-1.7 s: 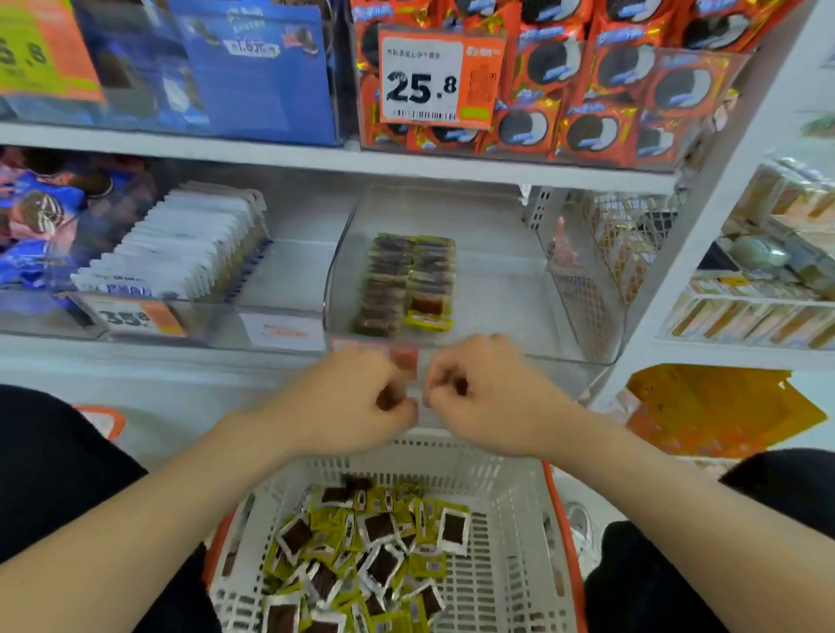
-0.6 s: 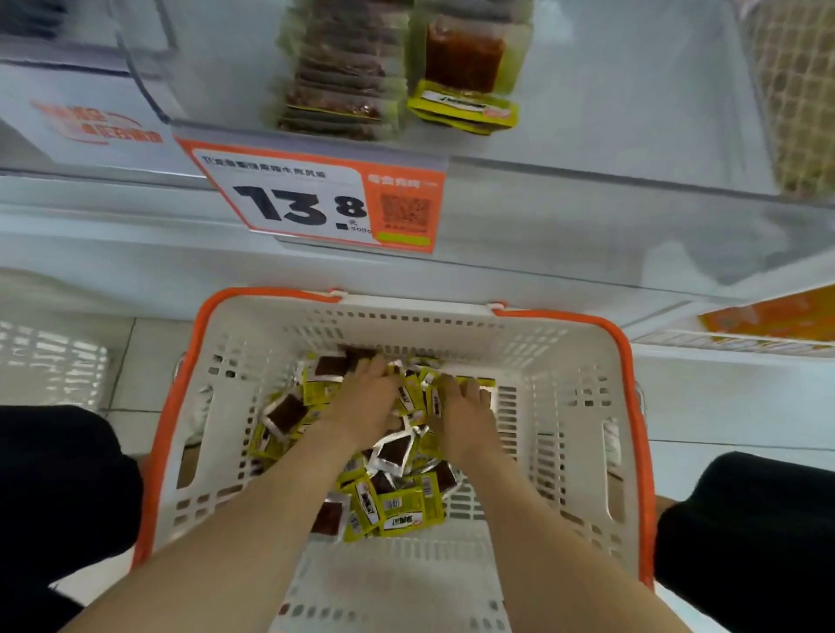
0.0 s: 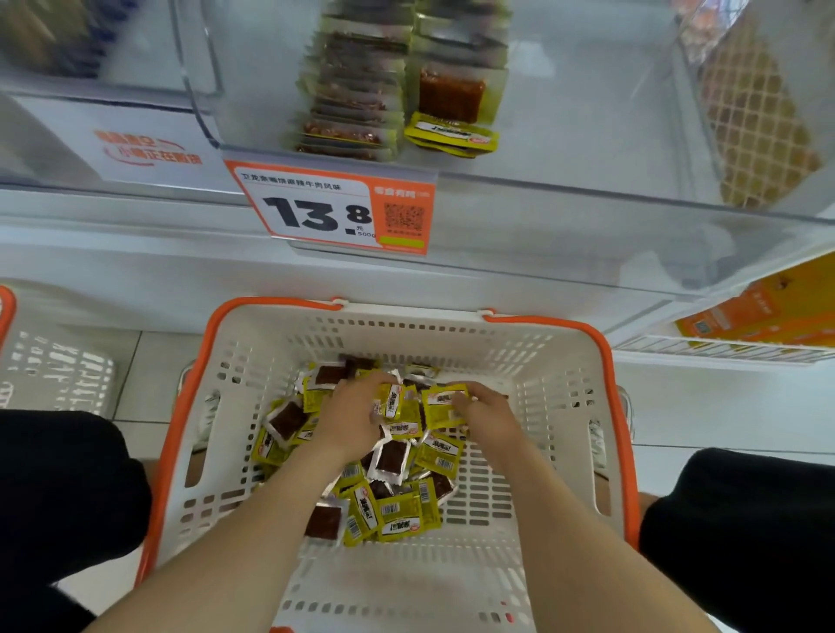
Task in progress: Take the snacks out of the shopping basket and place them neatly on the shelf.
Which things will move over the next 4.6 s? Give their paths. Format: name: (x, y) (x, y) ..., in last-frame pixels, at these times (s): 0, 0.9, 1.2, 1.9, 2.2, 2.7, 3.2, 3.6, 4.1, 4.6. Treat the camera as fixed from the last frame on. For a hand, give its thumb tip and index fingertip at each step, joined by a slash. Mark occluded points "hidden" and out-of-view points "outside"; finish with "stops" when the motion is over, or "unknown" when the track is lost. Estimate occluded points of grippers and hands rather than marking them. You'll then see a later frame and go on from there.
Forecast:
bunch of yellow snack packets: (402, 407) (351, 381) (366, 384) (403, 387) (392, 389) (387, 412) (373, 385) (380, 377) (387, 370) (366, 378)
left hand: (374, 419)/(395, 380) (359, 380)/(356, 366) (353, 378)/(370, 368) (400, 384)/(415, 375) (386, 357)/(401, 366) (399, 399)/(411, 409) (372, 360)/(396, 365) (382, 359)/(397, 337) (375, 369)/(387, 335) (368, 345)/(381, 344)
right hand: (452, 395)/(447, 392) (397, 426)/(414, 388) (405, 412)/(408, 404) (421, 390)/(416, 377) (403, 400)/(397, 371) (406, 435)/(405, 372) (396, 368)/(400, 340) (402, 383)/(399, 337) (419, 368)/(412, 346) (381, 376)/(386, 365)

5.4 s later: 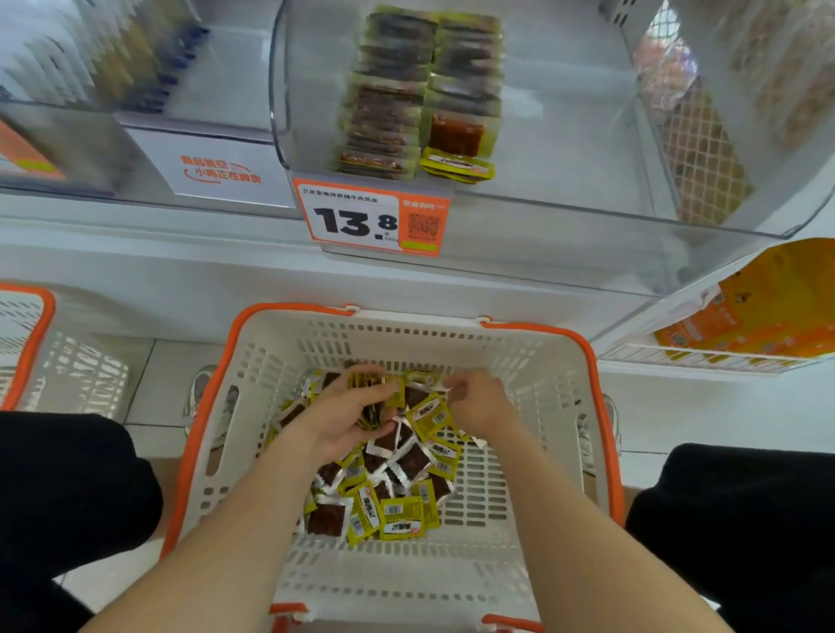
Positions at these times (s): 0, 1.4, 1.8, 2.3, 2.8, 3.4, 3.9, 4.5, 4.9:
bunch of yellow snack packets: (377, 398) (388, 404) (377, 380) (374, 366) (408, 227) (490, 53) (488, 70) (507, 205) (471, 193)
left hand: (398, 392)/(389, 376) (415, 394)/(426, 384) (385, 365)/(399, 360) (389, 366)/(403, 352) (499, 184)/(500, 119) outside (530, 6)/outside (451, 175)/(475, 123) (454, 106)/(463, 100)
right hand: (458, 404)/(444, 389) (408, 397)/(412, 375) (388, 372)/(404, 372) (388, 399)/(381, 373) (503, 333)/(537, 266) (530, 17)/outside outside (532, 207)/(561, 192) (477, 182)/(523, 123)

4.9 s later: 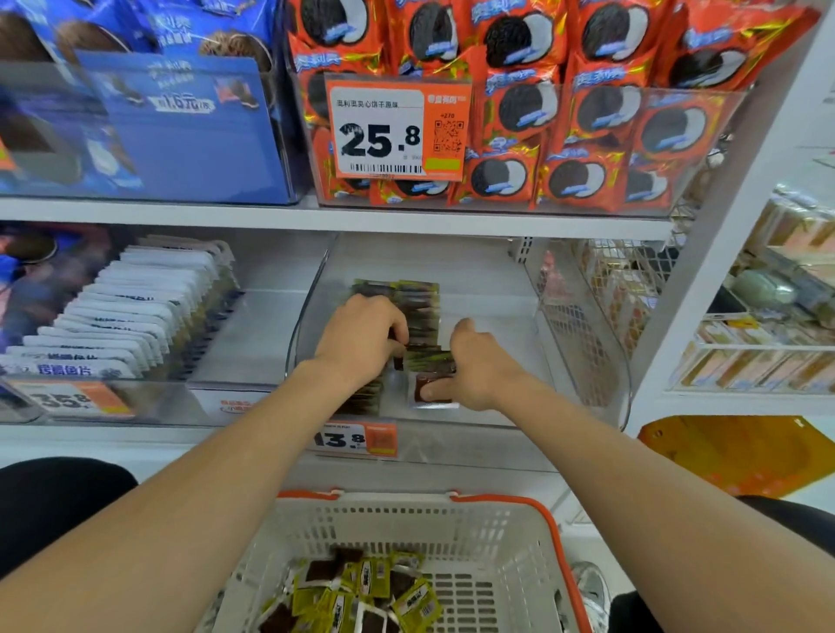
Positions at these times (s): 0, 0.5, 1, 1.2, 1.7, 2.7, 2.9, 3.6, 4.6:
bunch of yellow snack packets: (432, 380) (419, 388) (411, 389) (413, 383) (409, 386) (404, 382) stops
left hand: (403, 344)/(408, 342) (388, 335)/(401, 337) (419, 359)/(410, 354) (413, 357)/(410, 352) (399, 348)/(409, 352) (348, 571)/(378, 571) (357, 581)/(379, 568) (389, 602)/(385, 564) (370, 578)/(372, 556)
right hand: (422, 393)/(452, 349) (409, 385)/(438, 370) (402, 412)/(437, 367) (407, 395)/(448, 373) (409, 403)/(432, 392) (450, 571)/(451, 586) (437, 585)/(440, 582) (406, 582)/(403, 576) (407, 565)/(405, 541)

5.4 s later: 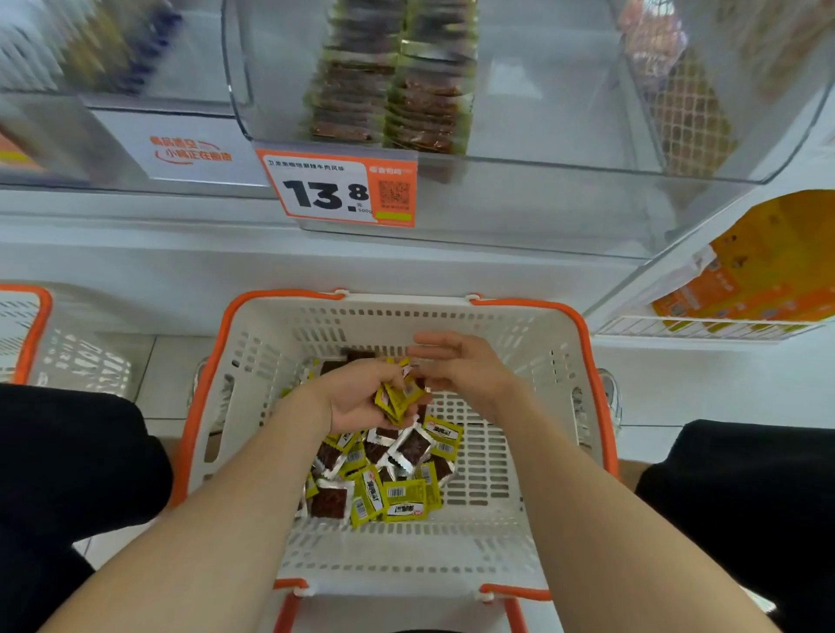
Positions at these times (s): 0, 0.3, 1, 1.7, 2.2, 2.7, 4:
bunch of yellow snack packets: (398, 394) (374, 393) (355, 398) (355, 396) (360, 394) (362, 362) (387, 326)
left hand: (408, 391)/(425, 374) (398, 404)/(402, 379) (360, 394)/(376, 375) (359, 389)/(376, 376) (356, 376)/(376, 368) (364, 357)/(376, 332) (390, 331)/(393, 289)
right hand: (418, 373)/(416, 346) (425, 433)/(433, 406) (374, 421)/(402, 407) (373, 436)/(398, 429) (401, 387)/(409, 395) (405, 385)/(371, 366) (428, 326)/(416, 318)

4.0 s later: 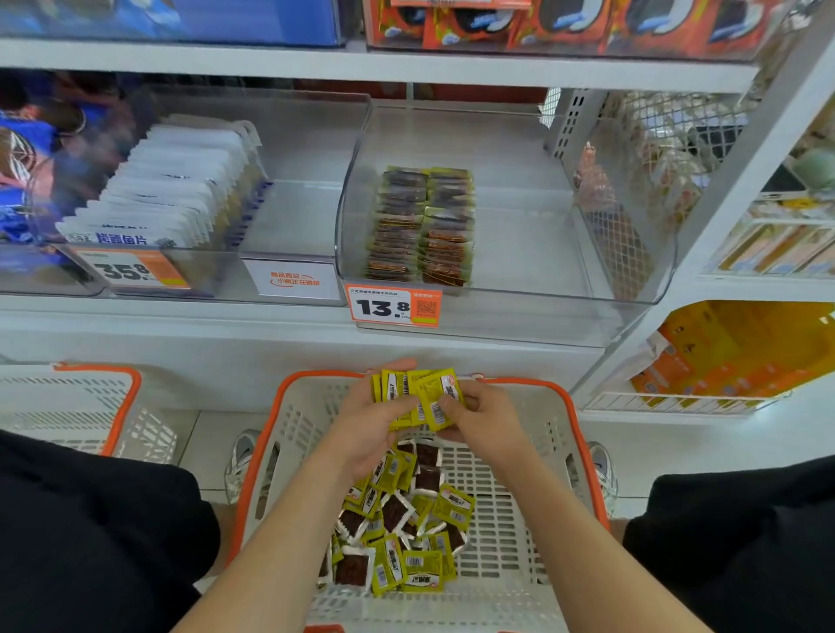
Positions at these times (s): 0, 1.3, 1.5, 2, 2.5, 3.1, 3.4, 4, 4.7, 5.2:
bunch of yellow snack packets: (414, 398) (394, 464) (392, 470) (388, 479) (379, 477) (369, 476) (404, 436) (417, 407) (431, 389) (442, 253)
left hand: (416, 401)/(418, 369) (409, 462)/(415, 448) (408, 466)/(410, 453) (408, 478)/(409, 462) (395, 467)/(396, 457) (380, 456)/(389, 451) (397, 433)/(401, 414) (402, 378)/(425, 375) (447, 343)/(475, 366) (471, 204)/(475, 200)
right hand: (444, 398)/(436, 392) (454, 510)/(446, 494) (452, 499)/(447, 502) (435, 559)/(433, 551) (430, 540)/(421, 529) (412, 527)/(426, 511) (424, 428)/(421, 418) (428, 401)/(425, 405) (411, 433)/(412, 306) (411, 327)/(472, 197)

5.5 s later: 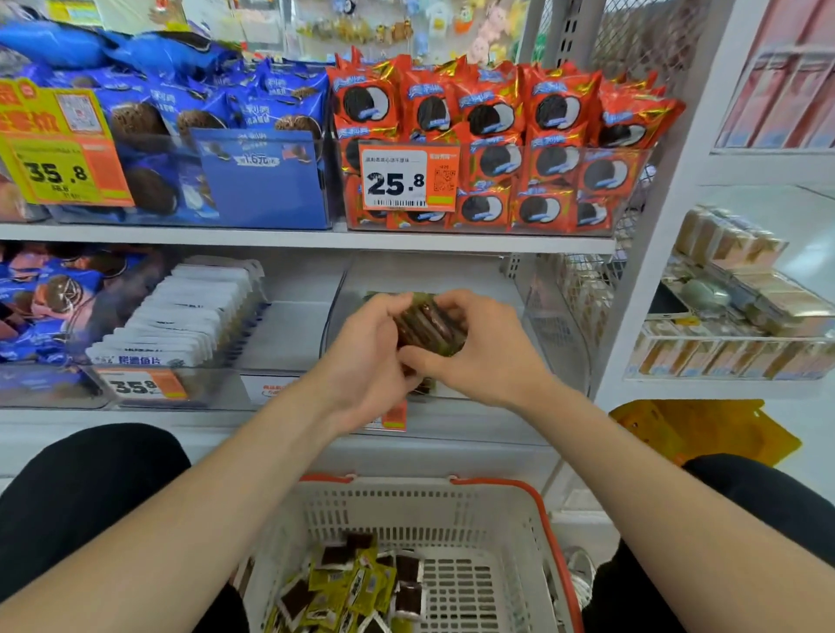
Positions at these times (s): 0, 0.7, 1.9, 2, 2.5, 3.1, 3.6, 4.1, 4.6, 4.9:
bunch of yellow snack packets: (428, 329) (451, 375) (417, 383) stops
bunch of yellow snack packets: hidden hidden hidden hidden (360, 577) (377, 563) (376, 539) (383, 524) (380, 526) (375, 530)
left hand: (410, 305)/(446, 308) (418, 366)/(414, 359) (355, 524)/(352, 532) (339, 533)/(340, 545) (323, 625)/(335, 587) (339, 580)/(336, 567) (368, 528)/(372, 521) (376, 514)/(382, 510) (359, 521)/(364, 507) (364, 511)/(373, 510)
right hand: (399, 353)/(426, 316) (451, 388)/(444, 360) (388, 491)/(383, 509) (384, 537)/(394, 553) (373, 576)/(385, 551) (386, 563)/(389, 540) (379, 536)/(372, 525) (372, 528)/(386, 547) (391, 509)/(394, 512) (384, 523)/(386, 509)

